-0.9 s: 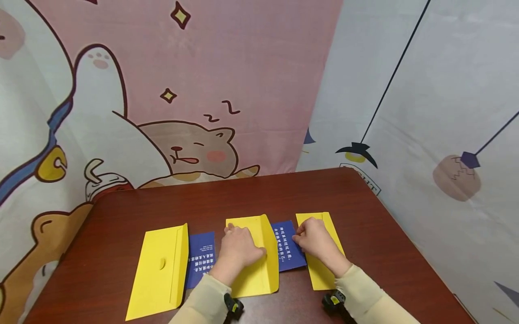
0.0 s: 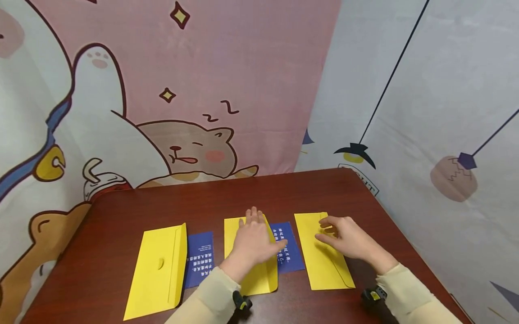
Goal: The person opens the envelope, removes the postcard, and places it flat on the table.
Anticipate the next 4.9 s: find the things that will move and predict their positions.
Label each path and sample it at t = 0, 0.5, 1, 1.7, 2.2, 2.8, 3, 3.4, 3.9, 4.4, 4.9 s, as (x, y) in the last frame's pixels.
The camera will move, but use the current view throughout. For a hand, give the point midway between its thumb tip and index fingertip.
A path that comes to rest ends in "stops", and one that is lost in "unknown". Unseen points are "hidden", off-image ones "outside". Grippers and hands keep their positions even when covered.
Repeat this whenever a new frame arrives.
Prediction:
left hand: (279, 228) (324, 247) (321, 250) unknown
right hand: (323, 232) (331, 245) (329, 250) (332, 249) (338, 247) (350, 249) stops

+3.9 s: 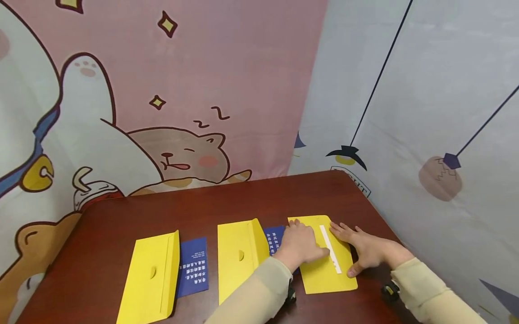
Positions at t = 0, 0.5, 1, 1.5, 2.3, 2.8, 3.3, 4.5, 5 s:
left hand: (325, 242) (333, 240) (330, 240) (327, 236) (330, 236) stops

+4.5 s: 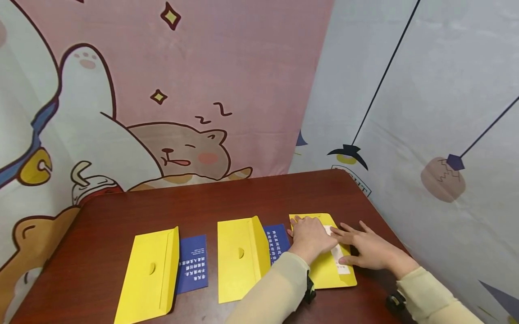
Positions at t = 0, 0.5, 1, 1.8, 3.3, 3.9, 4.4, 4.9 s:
white postcard with gold lettering: (337, 249) (339, 248) (338, 246) (343, 246) (371, 242) (372, 244) (362, 245) (360, 246)
right hand: (341, 249) (342, 237) (345, 236) (353, 239) (384, 235) (385, 238) (380, 236) (379, 236)

